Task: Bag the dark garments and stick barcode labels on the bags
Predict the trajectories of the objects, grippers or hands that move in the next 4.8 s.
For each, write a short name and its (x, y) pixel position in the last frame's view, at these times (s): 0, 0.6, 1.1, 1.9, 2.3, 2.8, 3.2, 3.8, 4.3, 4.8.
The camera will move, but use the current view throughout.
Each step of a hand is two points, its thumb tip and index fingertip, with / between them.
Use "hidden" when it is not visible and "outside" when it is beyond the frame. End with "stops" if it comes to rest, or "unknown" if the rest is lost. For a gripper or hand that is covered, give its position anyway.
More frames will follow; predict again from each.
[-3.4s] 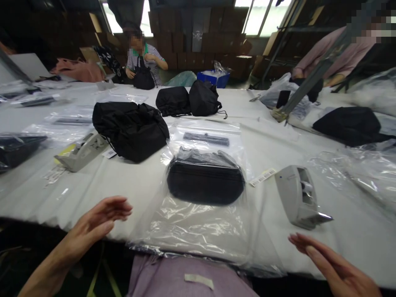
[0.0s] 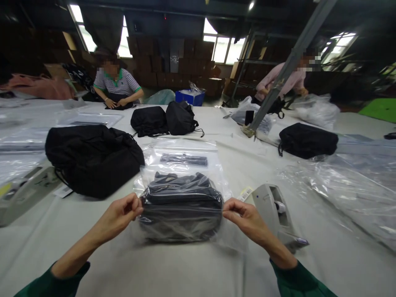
left hand: (144, 206)/(137, 210) (140, 201)/(140, 200) (184, 199)/(184, 196) (177, 200)/(180, 197) (176, 201)/(178, 197) (175, 200)/(176, 196) (177, 199)/(178, 196) (178, 196)/(179, 195) stops
right hand: (222, 211)/(225, 214) (213, 196)/(214, 200) (217, 198)/(218, 203) (232, 200)/(229, 193) (303, 232)/(304, 242) (311, 253)/(310, 259) (300, 257)/(300, 262) (289, 258)/(289, 258) (198, 202)/(203, 203) (198, 197)/(190, 183)

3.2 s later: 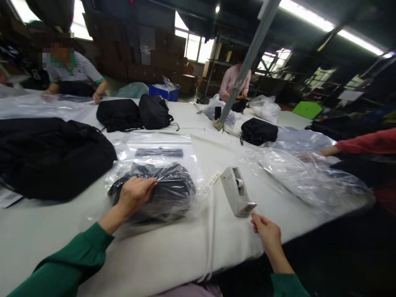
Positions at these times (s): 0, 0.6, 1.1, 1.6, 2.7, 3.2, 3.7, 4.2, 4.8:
black garment in clear plastic bag: (155, 195) (150, 193) (148, 193) (150, 190) (146, 191) (147, 189) (148, 187) (147, 191) (151, 194)
left hand: (152, 183)/(154, 182) (153, 180)/(154, 180) (153, 179)/(154, 181) (154, 180)/(154, 182) (119, 190)/(115, 182) (116, 186)/(111, 190) (116, 182)/(113, 185) (125, 188)/(129, 182) (124, 191)/(126, 183)
right hand: (249, 212)/(249, 216) (240, 212)/(241, 213) (172, 183)/(177, 183) (173, 179)/(165, 169) (163, 186)/(160, 175) (165, 185)/(161, 174) (131, 183)/(135, 177) (192, 173)/(191, 166) (248, 196)/(247, 198)

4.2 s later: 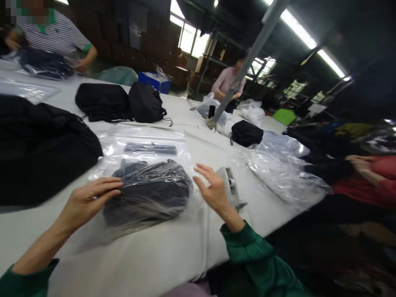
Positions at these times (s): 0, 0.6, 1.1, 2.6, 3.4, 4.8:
black garment in clear plastic bag: (147, 195) (151, 198) (152, 198) (140, 200) (145, 192) (153, 183)
right hand: (197, 177)/(195, 169) (245, 199)/(243, 201) (244, 214)/(241, 216) (125, 185)/(134, 183) (133, 166)/(140, 169) (168, 180)/(166, 168)

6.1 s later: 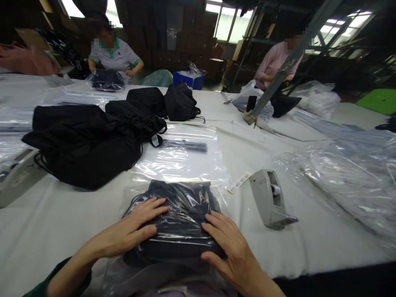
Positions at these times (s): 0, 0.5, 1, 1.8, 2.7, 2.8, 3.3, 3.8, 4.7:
black garment in clear plastic bag: (176, 227) (178, 230) (184, 226) (196, 218) stops
strip of barcode labels: (239, 182) (239, 182) (227, 184) (204, 186) (224, 176) (226, 178) (226, 184) stops
small white barcode sticker: hidden hidden hidden hidden hidden hidden (254, 178) (272, 180) (179, 194)
left hand: (154, 222)/(166, 202) (138, 243)/(153, 219) unknown
right hand: (203, 252)/(201, 222) (248, 200)/(236, 200) unknown

